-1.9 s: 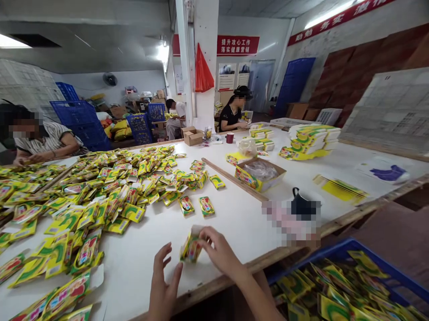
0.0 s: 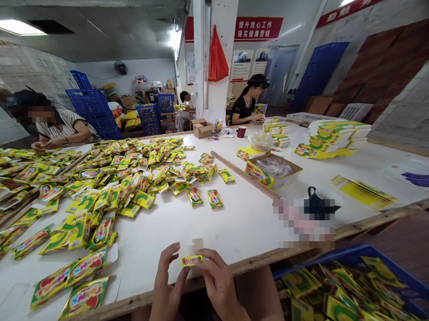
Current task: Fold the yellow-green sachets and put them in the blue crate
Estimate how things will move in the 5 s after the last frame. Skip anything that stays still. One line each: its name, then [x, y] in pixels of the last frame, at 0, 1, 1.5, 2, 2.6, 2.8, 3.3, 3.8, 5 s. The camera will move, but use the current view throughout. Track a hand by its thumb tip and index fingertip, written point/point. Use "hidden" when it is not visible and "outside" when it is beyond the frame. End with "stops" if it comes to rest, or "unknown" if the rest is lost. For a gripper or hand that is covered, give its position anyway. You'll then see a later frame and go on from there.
yellow-green sachet: [192, 261] [191, 272] [196, 278] [193, 277] [196, 285] [198, 285] hidden hidden hidden
yellow-green sachet: [88, 266] [88, 266] [88, 266] [88, 266] [88, 266] [88, 266] [88, 266] [107, 254] [193, 255]
left hand: [183, 262]/[179, 246] [190, 275]/[195, 259] [197, 279]/[193, 260] [193, 280]/[188, 258] [196, 274]/[195, 254] [200, 274]/[196, 250] [184, 268]/[182, 245] [109, 258]/[105, 240] [189, 247]/[191, 238]
right hand: [204, 262]/[194, 263] outside [199, 268]/[198, 251] [199, 273]/[197, 253] [202, 273]/[198, 252] [208, 268]/[205, 254] unknown

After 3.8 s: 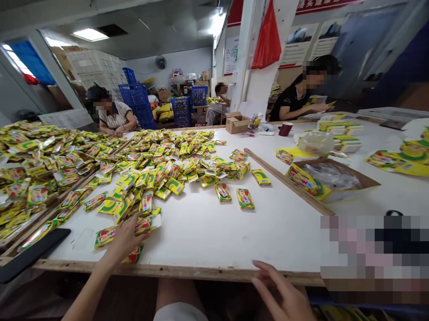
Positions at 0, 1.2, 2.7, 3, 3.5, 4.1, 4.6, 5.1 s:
yellow-green sachet: [145, 225] [223, 249] hidden hidden hidden hidden hidden hidden
yellow-green sachet: [132, 255] [132, 255] [154, 251] [191, 250] [219, 249] [221, 249] [221, 250] [223, 254]
left hand: [146, 229]/[144, 213] [217, 240]/[220, 232] [158, 245]/[149, 232] [190, 241]/[187, 234] [214, 245]/[215, 233] [215, 240]/[217, 233] [217, 239]/[220, 237] [216, 248]/[221, 242]
right hand: [251, 276]/[248, 261] [229, 237]/[223, 232] [341, 291]/[339, 287] [240, 255]/[234, 256] [229, 246]/[225, 233] [229, 238]/[223, 230] [224, 236]/[220, 237] [226, 246]/[221, 242]

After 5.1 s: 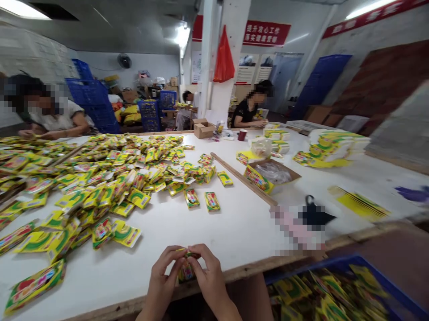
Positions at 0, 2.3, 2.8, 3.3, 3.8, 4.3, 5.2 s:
yellow-green sachet: hidden hidden hidden [161, 223] [181, 230] [201, 242] [208, 254]
yellow-green sachet: [103, 232] [103, 232] [103, 232] [135, 247] [161, 258] stops
yellow-green sachet: hidden hidden hidden [175, 213] [196, 218] stops
bunch of yellow-green sachets: [95, 200] [76, 205] [115, 205] [141, 205] [154, 213] stops
left hand: [182, 260]/[186, 253] [61, 211]/[59, 207] unknown

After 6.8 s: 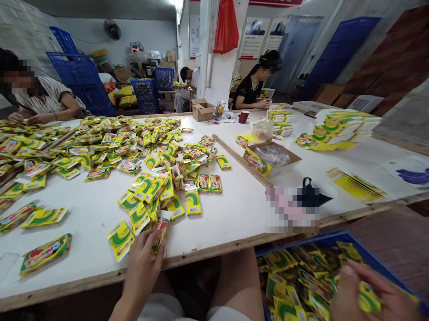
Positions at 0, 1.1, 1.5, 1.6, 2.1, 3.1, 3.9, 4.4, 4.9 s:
yellow-green sachet: [160, 233] [188, 238] [188, 240] [188, 240] [189, 238] hidden hidden hidden hidden
yellow-green sachet: hidden hidden hidden hidden hidden [134, 208] [190, 238] stops
left hand: [165, 241]/[164, 229] [185, 230]/[186, 225] [188, 231]/[190, 225] [187, 231]/[189, 224] [186, 222]/[187, 223] [135, 217]/[135, 207] [186, 228]/[187, 225] [186, 232]/[188, 227] [184, 226]/[188, 225]
right hand: [327, 259]/[325, 252] [197, 221]/[193, 217] [193, 229]/[188, 224] [193, 229]/[187, 224] [191, 220]/[189, 221] unknown

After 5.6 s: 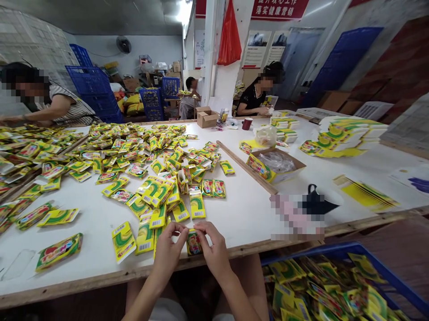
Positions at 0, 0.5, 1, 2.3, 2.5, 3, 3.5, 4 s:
yellow-green sachet: [197, 204] [197, 204] [195, 194] [198, 239] stops
left hand: [188, 227]/[186, 233] [191, 241]/[191, 230] [210, 206]/[204, 198] [192, 229]/[193, 219] [195, 233]/[199, 229] [197, 226]/[200, 225] [197, 228]/[199, 227] [197, 232]/[198, 226]
right hand: [199, 231]/[193, 229] [198, 235]/[193, 233] [302, 278]/[301, 272] [207, 223]/[202, 218] [204, 230]/[198, 229] [204, 224]/[202, 225] [203, 226]/[201, 228] [205, 229]/[202, 227]

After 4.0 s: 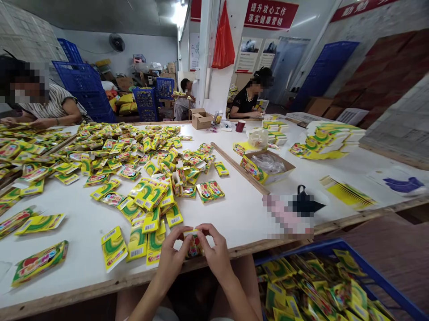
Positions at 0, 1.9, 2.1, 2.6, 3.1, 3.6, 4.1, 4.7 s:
yellow-green sachet: [151, 220] [152, 215] [157, 228] [181, 228] [195, 241] stops
left hand: [191, 234]/[193, 228] [153, 221]/[147, 208] [146, 227]/[139, 215] [177, 231]/[181, 225] [192, 236]/[195, 226] [191, 236]/[194, 232] [191, 230]/[193, 228] [191, 231]/[193, 229]
right hand: [200, 231]/[196, 230] [276, 272]/[276, 267] [208, 246]/[203, 244] [196, 233]/[197, 222] [203, 226]/[196, 226] [198, 234]/[194, 230] [199, 226]/[196, 228] [199, 226]/[195, 228]

